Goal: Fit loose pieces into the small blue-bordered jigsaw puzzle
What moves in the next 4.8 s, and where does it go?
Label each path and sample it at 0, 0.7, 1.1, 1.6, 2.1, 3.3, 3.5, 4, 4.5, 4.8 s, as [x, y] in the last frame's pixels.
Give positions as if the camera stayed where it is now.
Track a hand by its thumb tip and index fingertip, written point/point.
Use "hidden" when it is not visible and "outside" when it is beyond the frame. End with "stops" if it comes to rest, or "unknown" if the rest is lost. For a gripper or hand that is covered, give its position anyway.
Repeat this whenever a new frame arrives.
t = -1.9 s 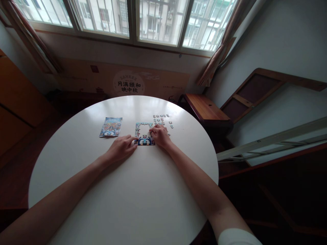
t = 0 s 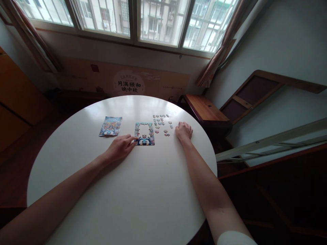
right hand: [179, 127]/[178, 123] [178, 127]/[178, 124] [178, 126]/[177, 125] [178, 127]/[178, 125] [179, 126]/[180, 122] [167, 137]/[168, 134] stops

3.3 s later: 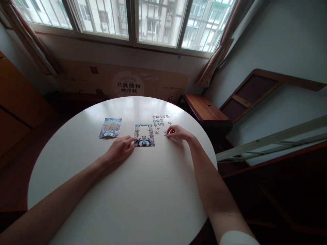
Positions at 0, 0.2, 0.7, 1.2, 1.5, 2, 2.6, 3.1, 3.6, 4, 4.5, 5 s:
small colorful jigsaw piece: [167, 135] [166, 135] [167, 135] [167, 135] [167, 135] [167, 135] [167, 135] [167, 135] [167, 135] [168, 132] [155, 125] [141, 135]
right hand: [167, 137]/[167, 135] [167, 138]/[168, 135] [169, 137]/[168, 136] [168, 137]/[168, 135] [168, 137]/[168, 135] [168, 137]/[168, 135] [168, 138]/[168, 135] [168, 137]/[168, 135] [168, 137]/[168, 135] [169, 134]/[170, 132] [155, 126]/[156, 124] [144, 135]/[141, 135]

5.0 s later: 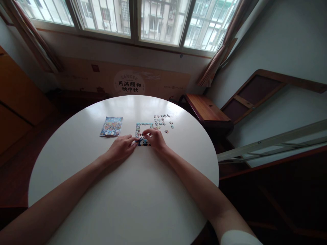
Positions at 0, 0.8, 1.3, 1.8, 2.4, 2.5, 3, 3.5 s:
right hand: [145, 134]/[142, 135] [145, 136]/[142, 137] [144, 136]/[141, 137] [144, 137]/[139, 138] [148, 134]/[143, 135] [154, 131]/[147, 133] [176, 126]/[170, 124] [172, 126]/[168, 125]

